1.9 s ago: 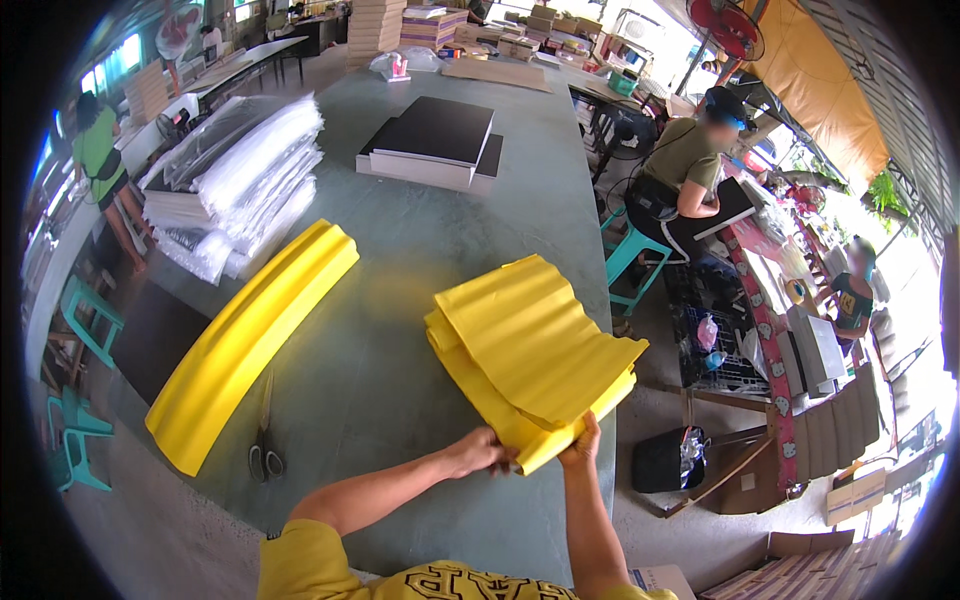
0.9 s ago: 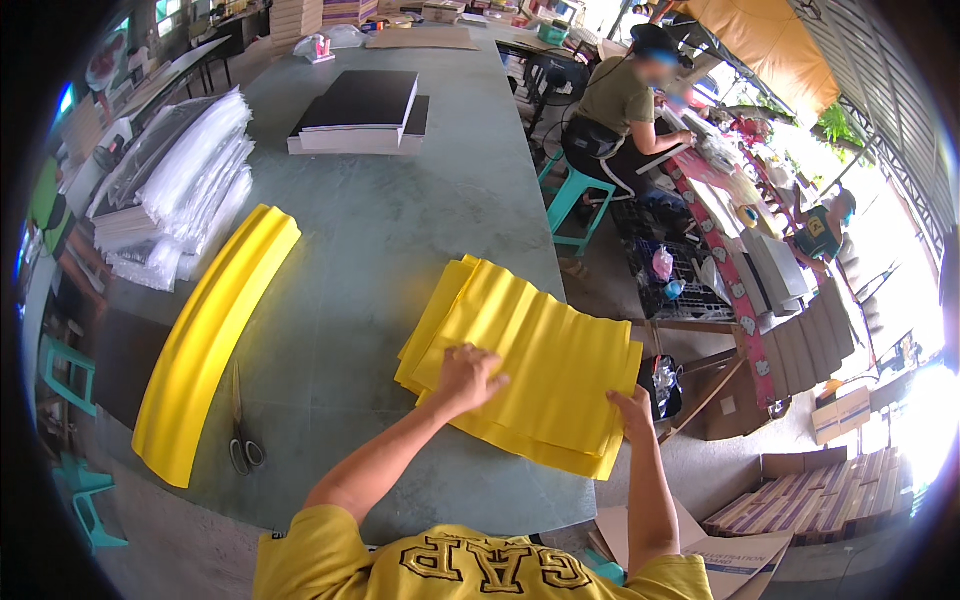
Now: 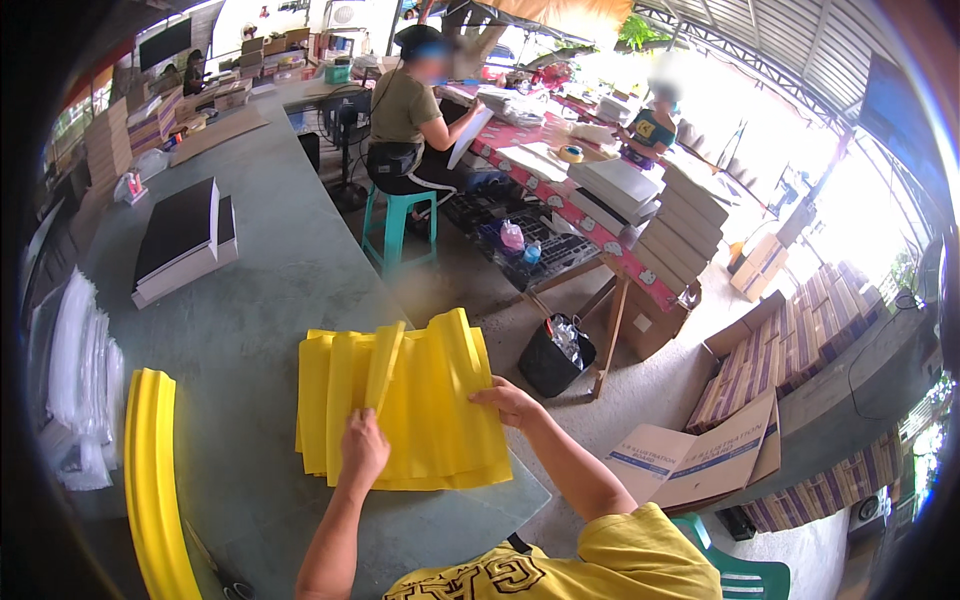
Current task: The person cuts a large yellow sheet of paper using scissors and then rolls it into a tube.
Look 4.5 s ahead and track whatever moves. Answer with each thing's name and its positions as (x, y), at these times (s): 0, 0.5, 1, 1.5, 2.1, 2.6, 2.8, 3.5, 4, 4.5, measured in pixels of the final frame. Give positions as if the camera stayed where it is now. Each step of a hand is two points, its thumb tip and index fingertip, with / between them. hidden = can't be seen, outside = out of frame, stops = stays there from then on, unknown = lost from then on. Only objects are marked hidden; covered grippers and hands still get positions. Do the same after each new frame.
stack of yellow paper sheets: (405, 405) (403, 405) (396, 407) (391, 409) (404, 408) (376, 327) (372, 379) (335, 382) (325, 365) (357, 397)
left hand: (372, 433)/(368, 419) (329, 417)/(317, 409) (345, 413)/(341, 404) (330, 420)/(316, 408) (334, 414)/(315, 405) (285, 373)/(263, 342) (266, 388)/(254, 367) (233, 392)/(217, 366) (264, 412)/(247, 393) (258, 409)/(251, 396)
right hand: (469, 394)/(457, 384) (485, 400)/(475, 391) (476, 399)/(474, 391) (438, 412)/(461, 404) (476, 381)/(470, 386) (504, 339)/(506, 311) (472, 359)/(477, 328) (432, 358)/(432, 331) (412, 414)/(403, 362) (422, 405)/(435, 376)

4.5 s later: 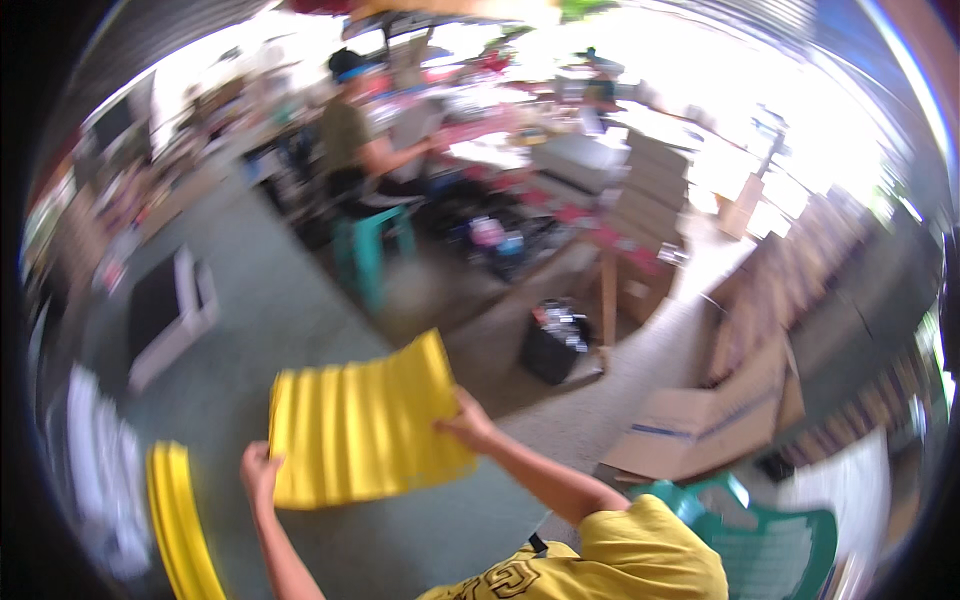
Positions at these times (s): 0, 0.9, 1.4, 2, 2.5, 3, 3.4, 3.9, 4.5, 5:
stack of yellow paper sheets: (367, 427) (373, 431) (371, 441) (373, 431) (392, 418) (387, 430) (361, 439) (368, 433) (365, 439) (369, 444)
left hand: (276, 458)/(267, 446) (417, 443)/(415, 439) (412, 443)/(404, 401) (446, 427)/(438, 423) (467, 434)/(435, 427) (466, 427)/(449, 420) (417, 436)/(394, 442) (405, 426)/(392, 427) (415, 429)/(410, 431) (441, 437)/(438, 440)
right hand: (432, 424)/(439, 392) (439, 440)/(449, 402) (455, 440)/(472, 404) (455, 423)/(452, 417) (471, 415)/(465, 404) (465, 430)/(460, 428) (443, 433)/(441, 431) (448, 431)/(454, 440) (441, 432)/(454, 434) (451, 418)/(449, 421)

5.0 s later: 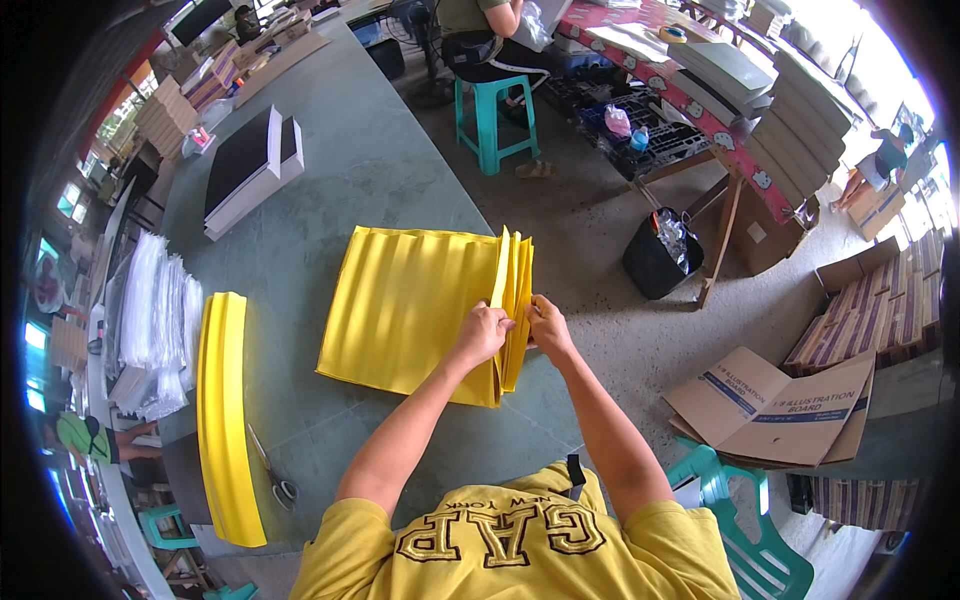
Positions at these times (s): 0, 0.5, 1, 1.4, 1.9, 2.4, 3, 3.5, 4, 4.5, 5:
stack of yellow paper sheets: (427, 313) (428, 306) (434, 308) (435, 306) (467, 321) (478, 316) (426, 269) (425, 294) (425, 285) (423, 267) (403, 304)
left hand: (506, 322)/(502, 325) (502, 313)/(510, 287) (498, 318)/(490, 312) (527, 375)/(509, 353) (412, 314)/(365, 302) (397, 324)/(376, 307) (322, 289)/(309, 276) (322, 303)/(318, 289) (348, 320)/(332, 293) (345, 318)/(341, 313) (452, 384)/(433, 356)
right hand: (523, 305)/(521, 306) (525, 314)/(524, 313) (525, 309)/(519, 314) (509, 316)/(501, 317) (540, 303)/(540, 298) (565, 286)/(564, 273) (559, 224)/(567, 207) (528, 261)/(540, 238) (530, 263)/(545, 230) (505, 274)/(505, 274) (481, 328)/(478, 330)

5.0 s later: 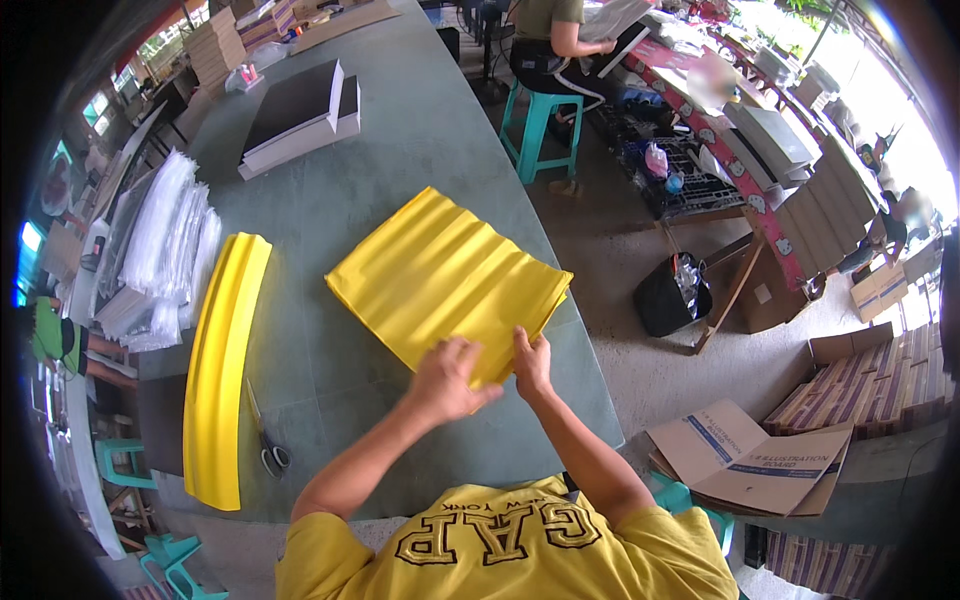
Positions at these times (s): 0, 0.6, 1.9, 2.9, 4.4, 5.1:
stack of yellow paper sheets: (449, 288) (434, 294) (419, 295) (422, 303) (413, 303) (418, 241)
left hand: (488, 376)/(475, 345) (427, 374)/(419, 365) (442, 346)/(423, 367) (428, 377)/(428, 365) (400, 364)/(388, 328) (459, 309)/(464, 270)
right hand: (517, 328)/(511, 329) (486, 363)/(481, 336) (458, 377)/(449, 356) (450, 378)/(453, 354) (443, 355)/(456, 325) (467, 308)/(471, 286)

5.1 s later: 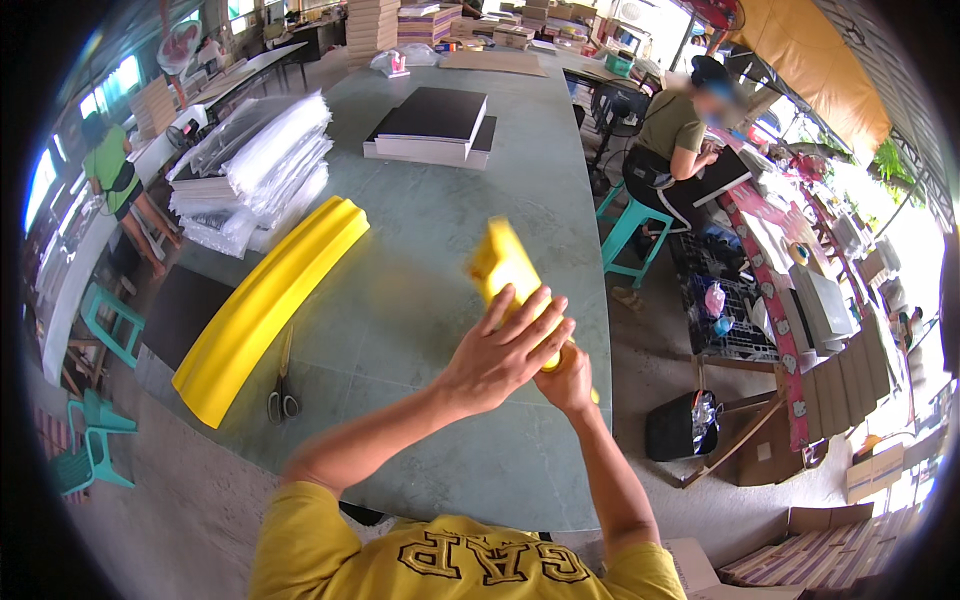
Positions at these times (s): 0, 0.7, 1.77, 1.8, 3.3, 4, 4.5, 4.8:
stack of yellow paper sheets: (518, 285) (485, 377) (594, 451) (597, 455) (591, 523) (557, 497) (521, 459) (518, 430)
left hand: (532, 354)/(554, 323) (445, 417)/(444, 395) (546, 458)/(569, 438) (551, 461)/(574, 441) (554, 481)/(577, 470) (506, 478)/(529, 451) (466, 438)/(481, 420) (452, 418)/(467, 398)
right hand: (528, 359)/(540, 341) (498, 415)/(503, 394) (659, 418)/(654, 411) (663, 425)/(659, 418) (563, 524)/(582, 512) (540, 511)/(553, 488) (514, 476)/(514, 455) (521, 446)/(526, 425)

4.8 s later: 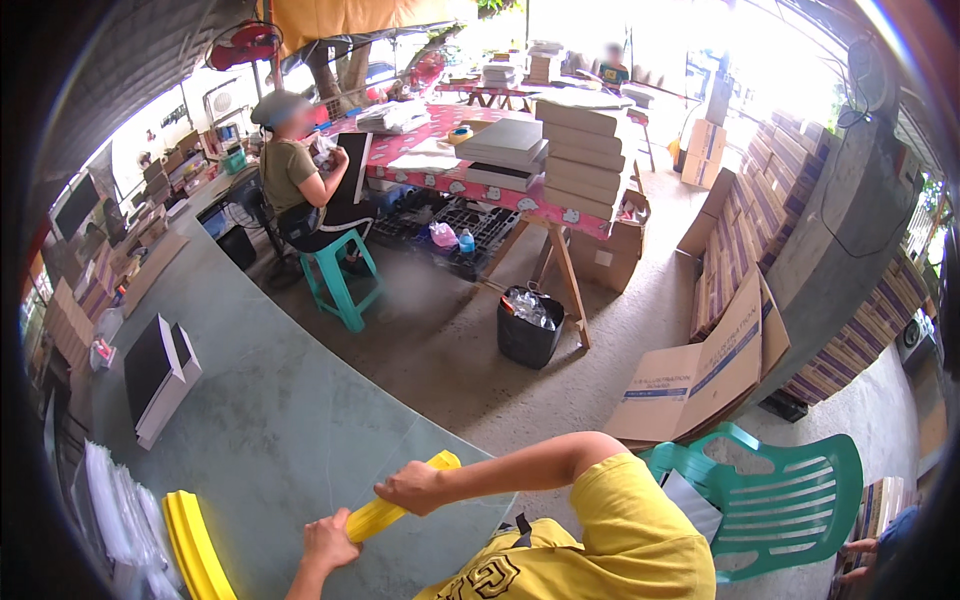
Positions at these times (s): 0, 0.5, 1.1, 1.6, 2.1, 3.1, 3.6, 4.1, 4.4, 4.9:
stack of yellow paper sheets: (393, 501) (377, 501) (395, 457) (421, 464) (391, 474) (402, 457) (407, 450) (407, 412) (403, 407) (399, 418)
left hand: (354, 543)/(344, 522) (333, 532)/(322, 512) (389, 480)/(365, 427) (424, 431)/(400, 415) (418, 458)/(400, 408) (432, 460)/(417, 443) (418, 544)/(396, 542) outside outside outside
right hand: (406, 507)/(391, 493) (426, 490)/(420, 475) (386, 481)/(383, 452) (393, 480)/(390, 446) (387, 495)/(383, 470) (413, 490)/(412, 472) (411, 480)/(413, 463) (412, 455)/(415, 451) (409, 449)/(412, 445) (402, 458)/(406, 445)

